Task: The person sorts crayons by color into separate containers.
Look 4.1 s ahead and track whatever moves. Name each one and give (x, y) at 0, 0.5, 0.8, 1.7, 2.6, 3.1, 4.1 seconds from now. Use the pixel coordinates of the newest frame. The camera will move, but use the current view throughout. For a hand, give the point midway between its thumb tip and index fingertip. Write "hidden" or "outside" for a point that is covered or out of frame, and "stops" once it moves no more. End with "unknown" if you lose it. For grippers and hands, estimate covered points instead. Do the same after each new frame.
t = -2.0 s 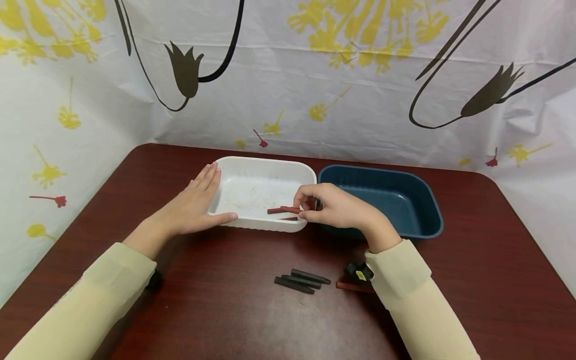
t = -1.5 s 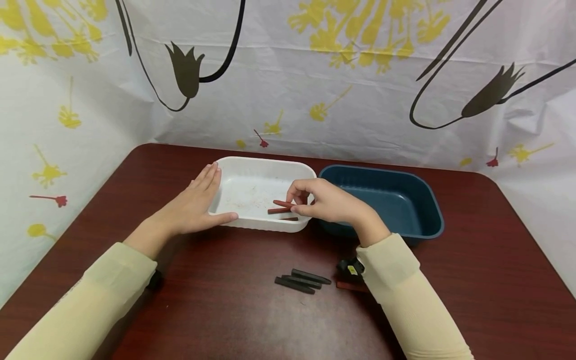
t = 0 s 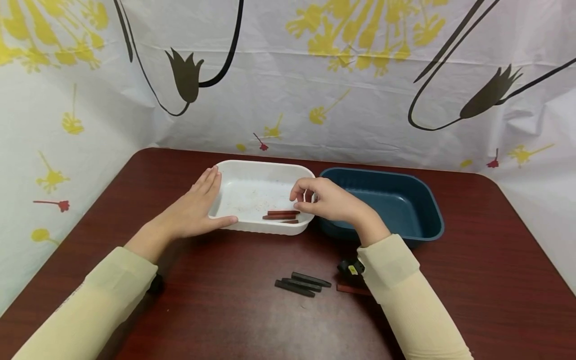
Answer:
right hand: (299, 204) (305, 206) (307, 208) (320, 218) (333, 230) (341, 237) (350, 259)

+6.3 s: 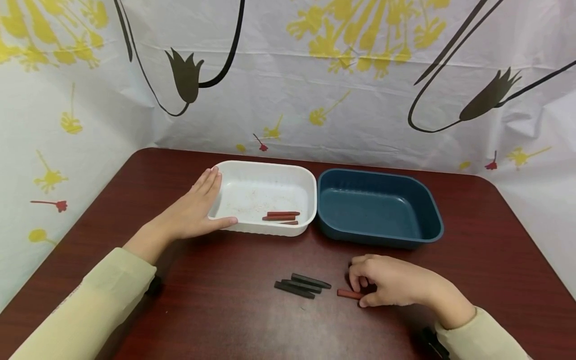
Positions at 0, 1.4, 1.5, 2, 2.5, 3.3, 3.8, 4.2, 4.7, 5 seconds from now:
red crayon: (355, 295) (350, 295) (348, 293) (341, 285) (331, 280) (309, 269) (303, 258) (302, 248) (292, 230) (287, 226)
right hand: (364, 300) (361, 296) (359, 295) (351, 288) (341, 283) (320, 272) (313, 259) (311, 250) (303, 235) (299, 230)

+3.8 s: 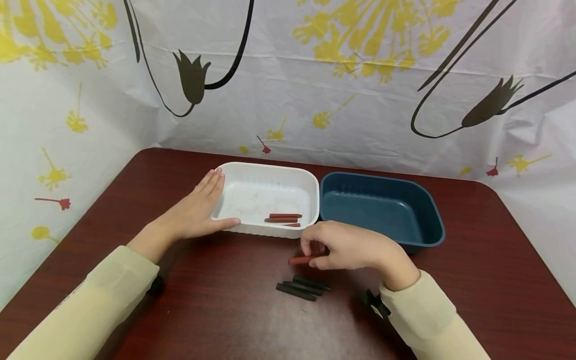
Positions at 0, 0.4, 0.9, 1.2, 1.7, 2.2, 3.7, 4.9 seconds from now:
red crayon: (306, 260) (305, 250) (295, 232) (291, 228) (285, 215) (282, 209) (275, 200) (275, 200)
right hand: (316, 261) (314, 252) (306, 237) (302, 232) (296, 221) (293, 213) (304, 203) (334, 203)

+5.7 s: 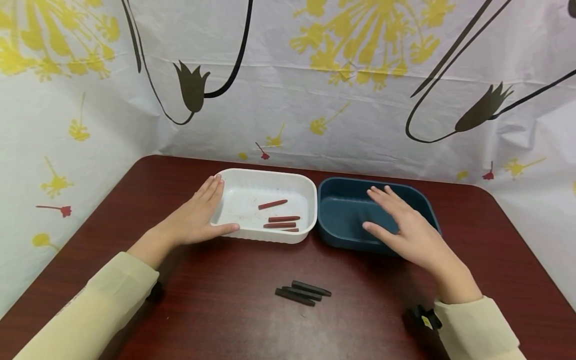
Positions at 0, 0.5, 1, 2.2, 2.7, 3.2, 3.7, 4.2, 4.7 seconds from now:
right hand: (370, 209) (396, 215) (412, 219) (423, 225) (423, 226) unknown

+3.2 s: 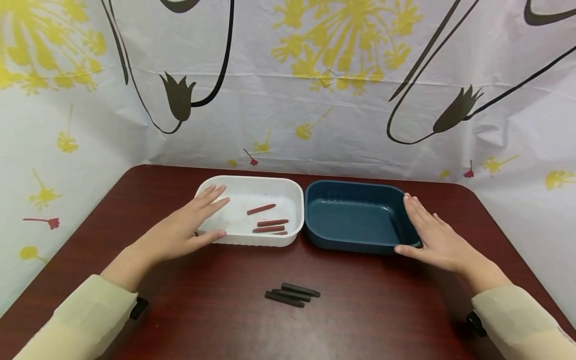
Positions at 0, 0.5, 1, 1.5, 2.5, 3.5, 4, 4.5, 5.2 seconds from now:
left hand: (232, 217) (255, 230) (280, 249) (299, 275) (304, 287) (295, 289) (295, 289) (295, 288) (298, 281)

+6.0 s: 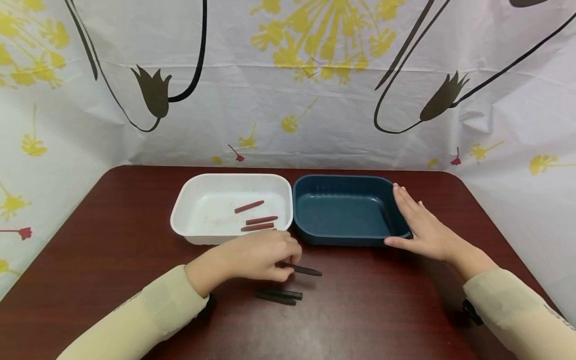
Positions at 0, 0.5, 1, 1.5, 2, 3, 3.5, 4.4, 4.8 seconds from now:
black crayon: (302, 269) (305, 250) (311, 230) (313, 211) (316, 203) (314, 221) stops
left hand: (296, 269) (298, 251) (305, 232) (309, 216) (313, 207) (315, 201) (311, 208) (299, 226) (297, 242)

